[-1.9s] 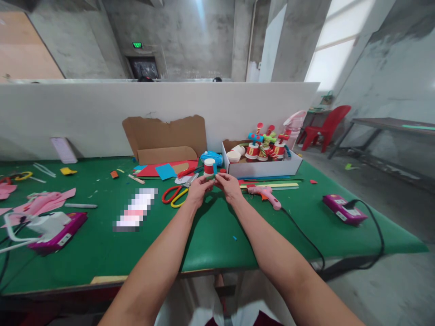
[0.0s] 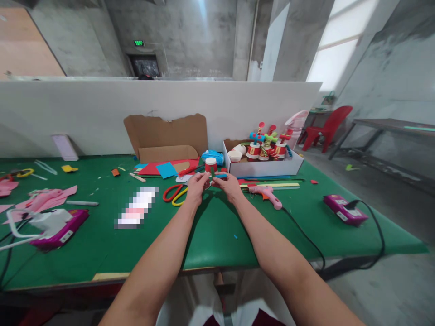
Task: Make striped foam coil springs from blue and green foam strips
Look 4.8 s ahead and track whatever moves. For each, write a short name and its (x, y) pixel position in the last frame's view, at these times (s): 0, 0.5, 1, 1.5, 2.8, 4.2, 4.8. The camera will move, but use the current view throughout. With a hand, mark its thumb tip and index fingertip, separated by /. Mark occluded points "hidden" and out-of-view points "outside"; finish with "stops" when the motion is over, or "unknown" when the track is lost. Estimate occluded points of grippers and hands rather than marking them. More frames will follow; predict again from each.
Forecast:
right hand: (211, 178)/(215, 174) (209, 180)/(211, 178) (214, 174)/(218, 173) (212, 175)/(216, 175) (212, 177)/(214, 177) (221, 170)/(222, 172) (213, 176)/(216, 177)

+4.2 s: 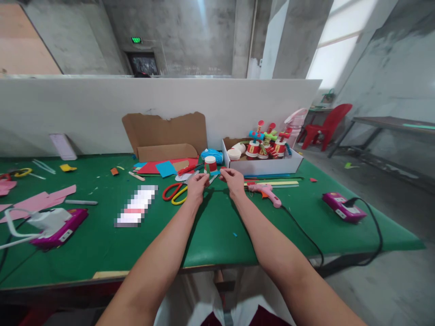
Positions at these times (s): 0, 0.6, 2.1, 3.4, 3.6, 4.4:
right hand: (220, 168)/(221, 170) (212, 174)/(216, 175) (212, 174)/(214, 174) (216, 169)/(216, 172) (212, 177)/(214, 173) (212, 177)/(216, 176)

